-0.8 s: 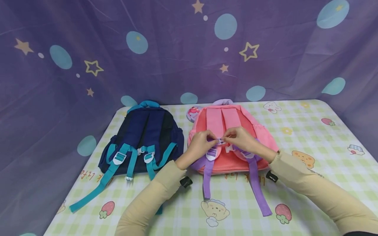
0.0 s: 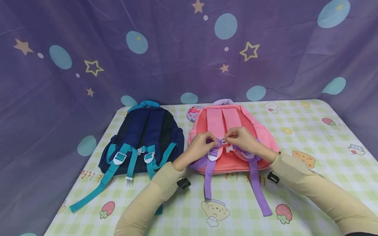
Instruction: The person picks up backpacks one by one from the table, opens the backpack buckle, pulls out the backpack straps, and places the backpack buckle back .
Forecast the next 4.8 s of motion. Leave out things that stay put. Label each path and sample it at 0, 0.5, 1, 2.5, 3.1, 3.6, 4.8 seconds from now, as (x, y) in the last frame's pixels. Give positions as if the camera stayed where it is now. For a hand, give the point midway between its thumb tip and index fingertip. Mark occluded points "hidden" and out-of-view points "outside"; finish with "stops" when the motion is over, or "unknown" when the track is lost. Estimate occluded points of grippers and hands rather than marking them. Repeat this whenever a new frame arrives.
purple chest strap with white buckle: (220, 142) (221, 142) (222, 144) (223, 144) (224, 144) (224, 147) (227, 150)
left hand: (213, 143) (213, 145) (216, 149) (215, 141) (216, 142) (215, 142) (221, 149)
right hand: (221, 139) (221, 140) (222, 141) (224, 142) (224, 143) (224, 146) (228, 150)

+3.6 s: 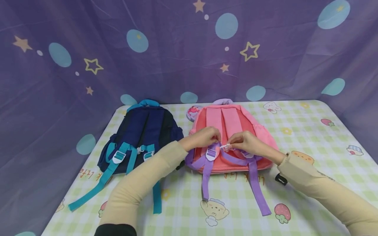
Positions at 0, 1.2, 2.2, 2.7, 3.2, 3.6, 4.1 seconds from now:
purple chest strap with white buckle: (224, 147) (226, 150) (225, 151) (224, 151) (225, 152) (225, 152) (228, 154)
left hand: (214, 141) (220, 149) (214, 140) (212, 138) (211, 138) (212, 138) (214, 141)
right hand: (224, 146) (227, 149) (228, 153) (229, 155) (231, 157) (232, 156) (235, 159)

